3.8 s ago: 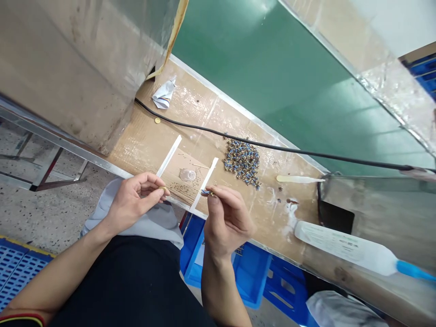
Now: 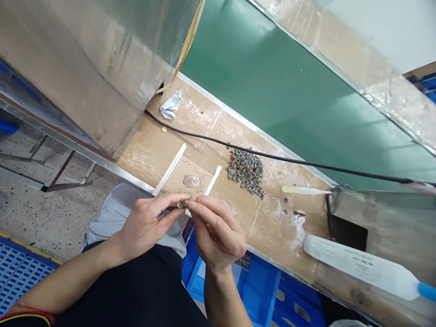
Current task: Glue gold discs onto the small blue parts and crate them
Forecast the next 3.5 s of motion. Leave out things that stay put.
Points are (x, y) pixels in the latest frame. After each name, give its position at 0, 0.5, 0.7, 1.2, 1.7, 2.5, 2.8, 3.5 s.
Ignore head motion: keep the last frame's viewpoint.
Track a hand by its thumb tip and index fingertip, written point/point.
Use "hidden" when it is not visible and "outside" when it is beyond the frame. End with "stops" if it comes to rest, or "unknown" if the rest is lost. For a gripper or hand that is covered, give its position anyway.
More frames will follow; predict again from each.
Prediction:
small blue metal part: (185, 205) (183, 210) (182, 211) (188, 219) (188, 221) (197, 229) (211, 231) (257, 268)
gold disc: (179, 205) (179, 210) (179, 211) (185, 216) (186, 218) (196, 220) (214, 225) hidden
left hand: (181, 210)/(190, 197) (182, 213)/(190, 199) (182, 215)/(191, 203) (182, 220)/(195, 215) (183, 219)/(194, 210) (186, 218)/(190, 219) (205, 225)/(201, 218) (218, 246)/(211, 236)
right hand: (193, 209)/(189, 204) (191, 216)/(187, 213) (191, 218)/(186, 214) (191, 227)/(190, 228) (188, 229)/(186, 232) (205, 223)/(206, 225) (225, 230)/(223, 226) (263, 264)/(257, 264)

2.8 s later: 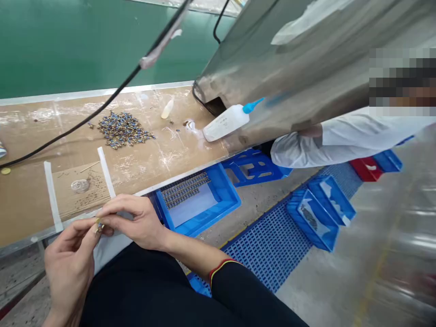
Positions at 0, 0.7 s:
small blue metal part: (101, 227) (209, 186)
left hand: (99, 225)/(97, 222) (138, 220)/(139, 214)
right hand: (99, 220)/(98, 217) (208, 180)/(208, 183)

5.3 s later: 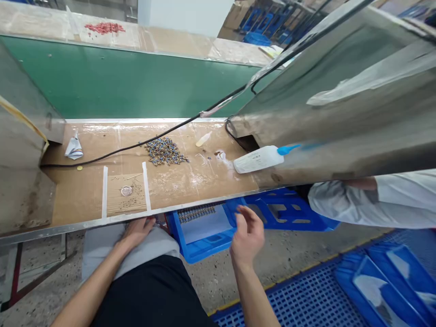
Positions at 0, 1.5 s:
pile of small blue parts: (164, 152) (162, 162)
right hand: (234, 214)/(240, 210) (166, 188)/(164, 172)

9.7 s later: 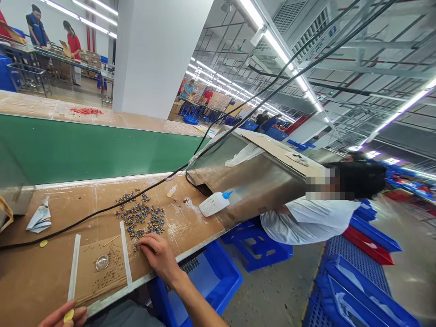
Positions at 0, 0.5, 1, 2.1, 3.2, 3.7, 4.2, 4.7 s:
small blue metal part: (137, 243) (138, 245) (135, 247) (108, 266) (102, 267) (105, 264) stops
right hand: (142, 245)/(136, 246) (143, 246)/(136, 246) (144, 246)/(137, 247) (115, 263)/(108, 266) (111, 266)/(101, 268) (112, 263)/(104, 265) stops

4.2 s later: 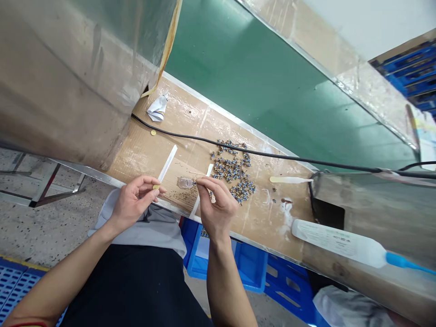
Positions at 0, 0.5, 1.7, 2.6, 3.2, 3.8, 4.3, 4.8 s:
small blue metal part: (194, 182) (192, 182) (195, 180) (186, 206) (182, 207) (180, 210) (180, 212) (184, 219)
gold disc: (156, 187) (156, 187) (156, 188) (177, 204) (177, 208) (177, 211) (177, 213) hidden
left hand: (160, 190)/(160, 186) (161, 190)/(159, 185) (162, 191)/(161, 186) (179, 209)/(183, 198) (178, 212)/(185, 200) (176, 213)/(186, 202) (179, 214)/(188, 205) (179, 219)/(189, 215)
right hand: (201, 184)/(196, 182) (200, 185)/(193, 182) (204, 184)/(198, 181) (193, 209)/(192, 208) (189, 211)/(186, 210) (189, 215)/(185, 214) (188, 219)/(186, 217) (187, 229)/(188, 230)

